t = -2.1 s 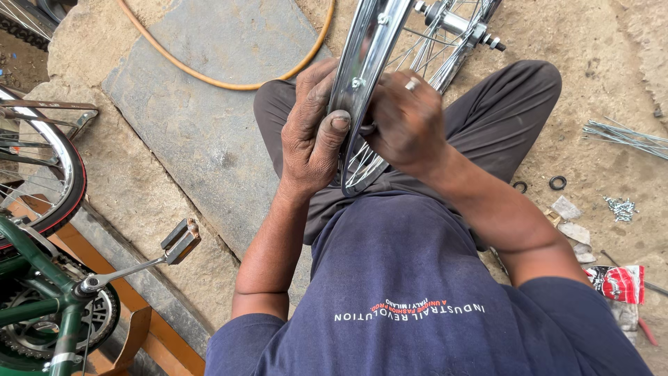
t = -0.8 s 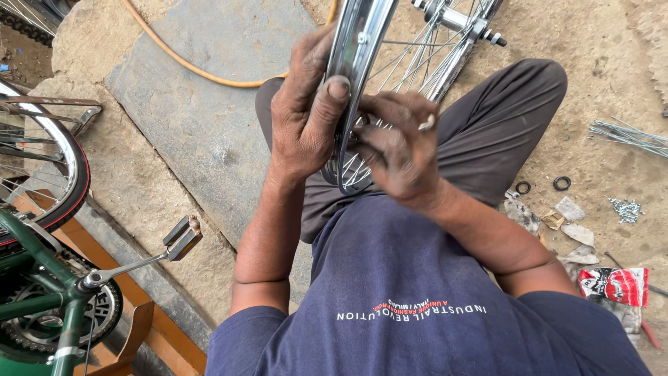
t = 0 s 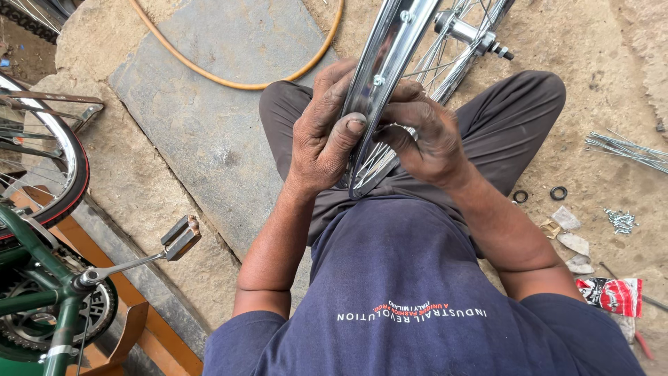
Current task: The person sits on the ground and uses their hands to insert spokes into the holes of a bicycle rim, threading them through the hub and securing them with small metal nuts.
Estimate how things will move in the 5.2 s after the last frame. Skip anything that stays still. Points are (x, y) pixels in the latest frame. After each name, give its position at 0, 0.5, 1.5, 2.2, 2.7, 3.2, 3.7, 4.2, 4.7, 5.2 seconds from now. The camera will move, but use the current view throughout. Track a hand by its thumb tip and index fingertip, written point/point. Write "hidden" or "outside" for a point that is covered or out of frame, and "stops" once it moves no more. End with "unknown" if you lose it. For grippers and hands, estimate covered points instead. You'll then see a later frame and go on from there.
chrome spoked bicycle wheel: (417, 65) (430, 57) (471, 40) (525, 60) (518, 40) (510, 21) outside outside (456, 8) (463, 8)
small round metal spoke key: hidden hidden hidden hidden hidden hidden (350, 138) (384, 101) (386, 122) (388, 139)
left hand: (361, 123)/(361, 78) (365, 134)/(370, 87) (368, 145)/(372, 84) (461, 112)/(467, 69) unknown
right hand: (377, 136)/(381, 117) (376, 149)/(383, 133) (363, 142)/(381, 128) unknown

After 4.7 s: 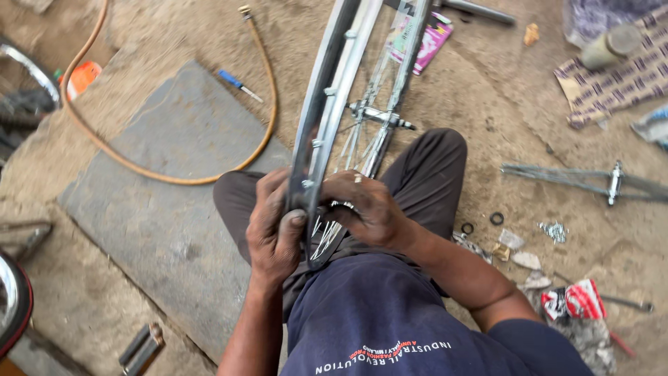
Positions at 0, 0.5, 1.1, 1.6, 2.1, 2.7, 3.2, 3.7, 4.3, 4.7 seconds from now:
chrome spoked bicycle wheel: (353, 113) (357, 112) (349, 115) (336, 124) (343, 123) (331, 126) (338, 124) (348, 118) (342, 127) (338, 127)
small round metal spoke key: (325, 199) (331, 212) (333, 208) hidden hidden (346, 174) (338, 175) (336, 185) (334, 197) hidden
left hand: (302, 211)/(298, 177) (309, 213)/(304, 174) (300, 213)/(293, 174) (301, 184)/(293, 144) (307, 185)/(297, 147) (310, 183)/(295, 144) (311, 186)/(300, 147) (322, 189)/(309, 152) (312, 167)/(304, 125) (308, 171)/(299, 129)
right hand: (323, 218)/(320, 196) (314, 223)/(311, 196) (315, 219)/(307, 192) (322, 229)/(303, 195) (327, 225)/(310, 205) (334, 180)/(338, 166) (323, 180)/(314, 161) (316, 180)/(320, 171) (315, 185)/(323, 179) (329, 179)/(311, 166)

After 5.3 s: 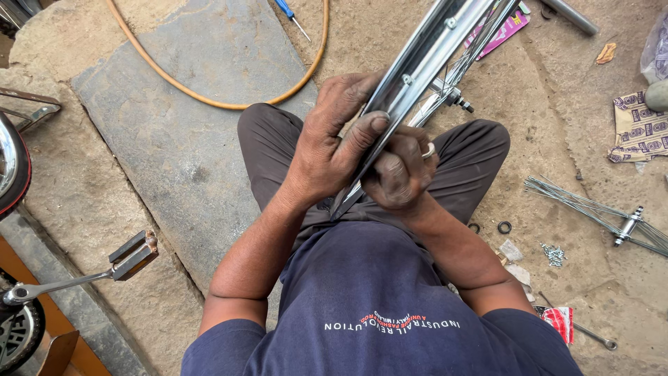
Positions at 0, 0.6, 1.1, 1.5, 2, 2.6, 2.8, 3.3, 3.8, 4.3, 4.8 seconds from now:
chrome spoked bicycle wheel: (428, 81) (429, 79) (431, 81) (437, 85) (437, 82) (453, 79) (448, 82) (449, 83) (458, 89) (441, 89) (449, 81)
small round metal spoke key: hidden hidden (406, 137) (406, 140) (406, 143) (406, 148) (406, 150) (405, 154) hidden hidden hidden
left hand: (383, 123)/(382, 76) (380, 140)/(381, 94) (379, 145)/(380, 101) (387, 151)/(386, 103) (377, 149)/(377, 107) (397, 122)/(398, 77) (396, 138)/(400, 92) (386, 158)/(392, 113) (395, 160)/(395, 108) (394, 161)/(395, 109) (389, 156)/(385, 107)
right hand: (353, 146)/(368, 147) (389, 134)/(395, 119) (381, 165)/(390, 147) (374, 157)/(383, 135) (357, 143)/(370, 127) (393, 150)/(413, 139) (397, 138)/(405, 121) (388, 160)/(395, 140) (370, 157)/(380, 142) (401, 143)/(403, 123) (369, 139)/(379, 122)

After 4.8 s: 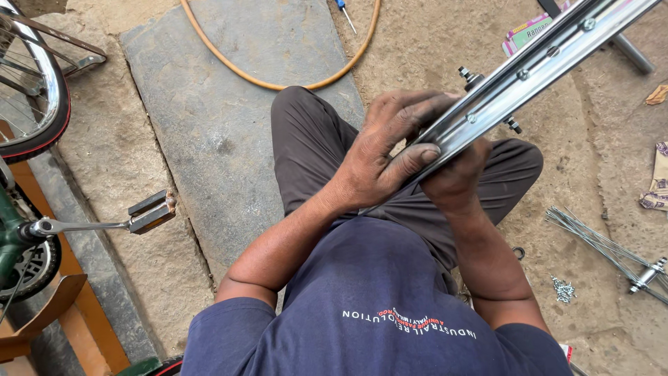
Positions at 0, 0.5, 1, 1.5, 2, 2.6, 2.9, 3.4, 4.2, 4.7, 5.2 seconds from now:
chrome spoked bicycle wheel: (511, 89) (516, 97) (472, 107) (459, 103) (461, 87) (464, 87) (470, 85) (466, 92) (477, 78) (491, 78) (493, 81)
left hand: (436, 155)/(440, 104) (439, 161)/(444, 105) (435, 154)/(439, 101) (432, 131)/(442, 80) (449, 105)/(461, 48) (447, 107)/(458, 55) (442, 120)/(448, 73) (433, 135)/(439, 92) (417, 129)/(424, 89) (423, 121)/(433, 78) (441, 113)/(454, 68)
right hand: (414, 136)/(428, 120) (449, 159)/(441, 129) (428, 141)/(456, 124) (434, 125)/(435, 102) (432, 125)/(438, 107) (408, 144)/(424, 133) (456, 117)/(471, 110) (434, 148)/(444, 127) (413, 148)/(427, 123) (424, 155)/(420, 110) (428, 143)/(430, 116)

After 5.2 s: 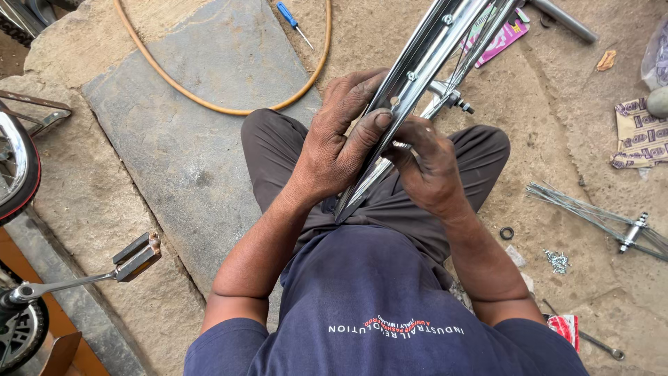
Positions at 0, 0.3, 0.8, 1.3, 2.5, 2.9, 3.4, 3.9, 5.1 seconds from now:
chrome spoked bicycle wheel: (430, 81) (432, 79) (429, 83) (427, 84) (438, 87) (444, 87) (437, 85) (446, 91) (448, 89)
small round metal spoke key: (401, 145) (393, 157) (396, 152) (399, 146) hidden hidden hidden hidden hidden
left hand: (385, 119)/(391, 76) (388, 124)/(389, 85) (387, 130)/(388, 84) (385, 130)/(387, 87) (393, 136)/(393, 94) (394, 161)/(394, 112) (392, 146)/(393, 99) (401, 142)/(401, 92) (401, 136)/(402, 93)
right hand: (387, 147)/(382, 122) (370, 151)/(385, 132) (394, 120)/(404, 112) (385, 140)/(391, 124) (376, 150)/(394, 130) (424, 129)/(432, 117) (408, 141)/(427, 127) (393, 154)/(407, 135) (408, 127)/(404, 108)

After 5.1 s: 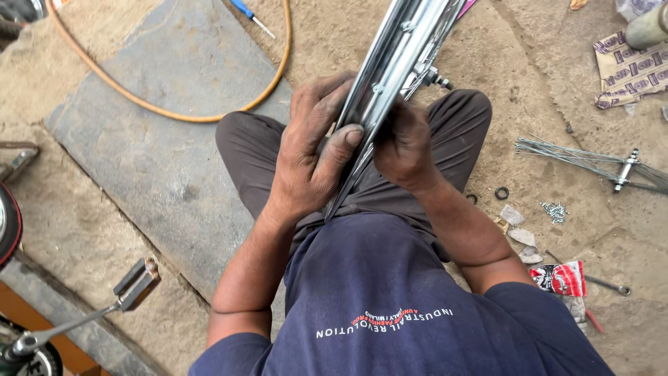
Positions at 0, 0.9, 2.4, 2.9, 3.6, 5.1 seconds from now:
chrome spoked bicycle wheel: (402, 73) (399, 73) (406, 78) (395, 72) (394, 66) (416, 71)
left hand: (358, 132)/(354, 86) (353, 130)/(350, 86) (356, 138)/(352, 91) (356, 90)/(351, 39) (351, 121)/(343, 73) (363, 111)/(363, 65)
right hand: (371, 118)/(362, 99) (352, 135)/(366, 105) (344, 150)/(352, 117) (335, 133)/(344, 117) (363, 117)/(359, 103) (330, 142)/(340, 124)

